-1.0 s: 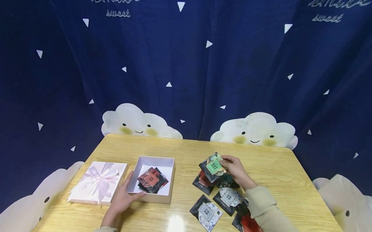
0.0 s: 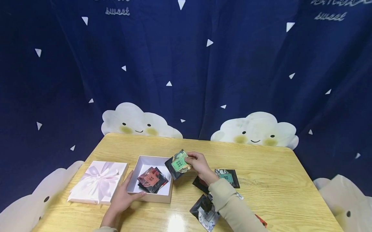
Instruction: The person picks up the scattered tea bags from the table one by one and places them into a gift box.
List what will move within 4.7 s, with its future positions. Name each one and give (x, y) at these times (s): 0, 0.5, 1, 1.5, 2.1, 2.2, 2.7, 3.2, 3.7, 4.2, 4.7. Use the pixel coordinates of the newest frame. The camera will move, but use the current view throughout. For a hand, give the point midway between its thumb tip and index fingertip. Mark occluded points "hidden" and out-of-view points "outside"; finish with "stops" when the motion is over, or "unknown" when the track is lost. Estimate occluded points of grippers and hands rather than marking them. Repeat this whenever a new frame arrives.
light green and black tea bag: (178, 164) (160, 168) (150, 181) stops
bright red and black tea bag: (260, 221) (260, 221) (260, 221) (260, 221) (260, 221) (260, 221) (260, 221) (260, 221) (260, 221) (258, 230) (258, 228)
right hand: (186, 156) (167, 161) (162, 166) (170, 169) (189, 175) (193, 177) (212, 186) (231, 197) (243, 211) (245, 216) (245, 215)

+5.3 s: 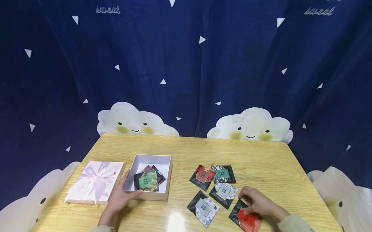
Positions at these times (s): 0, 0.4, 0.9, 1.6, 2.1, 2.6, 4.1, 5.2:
bright red and black tea bag: (246, 218) (246, 218) (245, 211) (234, 197) (221, 185) (209, 171) (151, 172) (147, 181)
right hand: (241, 206) (244, 208) (245, 196) (238, 183) (228, 173) (218, 162) (163, 162) (194, 166)

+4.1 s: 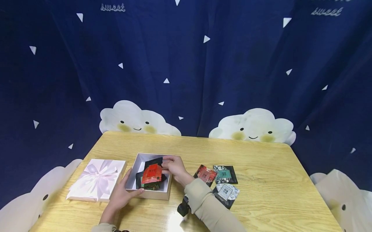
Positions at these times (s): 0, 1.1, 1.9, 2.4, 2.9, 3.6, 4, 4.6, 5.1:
bright red and black tea bag: (152, 171) (151, 181) stops
red and black tea bag: (205, 175) (205, 175) (203, 177) (204, 176) (208, 171) (202, 167) (189, 161) (165, 164) (153, 170)
right hand: (165, 161) (195, 165) (211, 173) (212, 176) (216, 168) (211, 163) (198, 157) (174, 159) (162, 162)

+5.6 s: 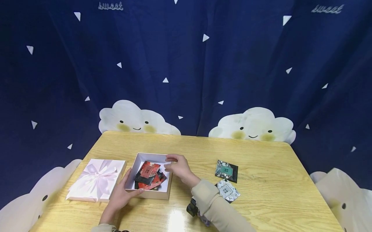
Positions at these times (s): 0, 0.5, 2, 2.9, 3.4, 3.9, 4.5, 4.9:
teal and black tea bag: (227, 171) (227, 171) (226, 171) (228, 170) (229, 169) (220, 166) (203, 155) (188, 153)
right hand: (167, 162) (180, 162) (227, 163) (235, 170) (240, 164) (232, 161) (215, 153) (200, 149)

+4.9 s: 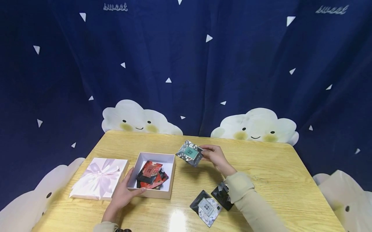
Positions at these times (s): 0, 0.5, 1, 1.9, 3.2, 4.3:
teal and black tea bag: (190, 153) (169, 160) (152, 168) (152, 173) stops
white and black tea bag: (222, 195) (222, 195) (222, 195) (222, 195) (229, 194) (230, 192)
right hand: (202, 150) (181, 154) (166, 160) (179, 163) (222, 181) (232, 180)

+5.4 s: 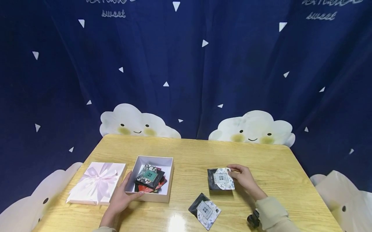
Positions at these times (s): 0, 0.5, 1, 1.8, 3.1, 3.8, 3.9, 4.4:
white and black tea bag: (221, 179) (208, 171) (189, 164) (163, 165) (146, 176) stops
right hand: (229, 169) (217, 163) (199, 156) (174, 157) (185, 173) (199, 181) (201, 183) (205, 193)

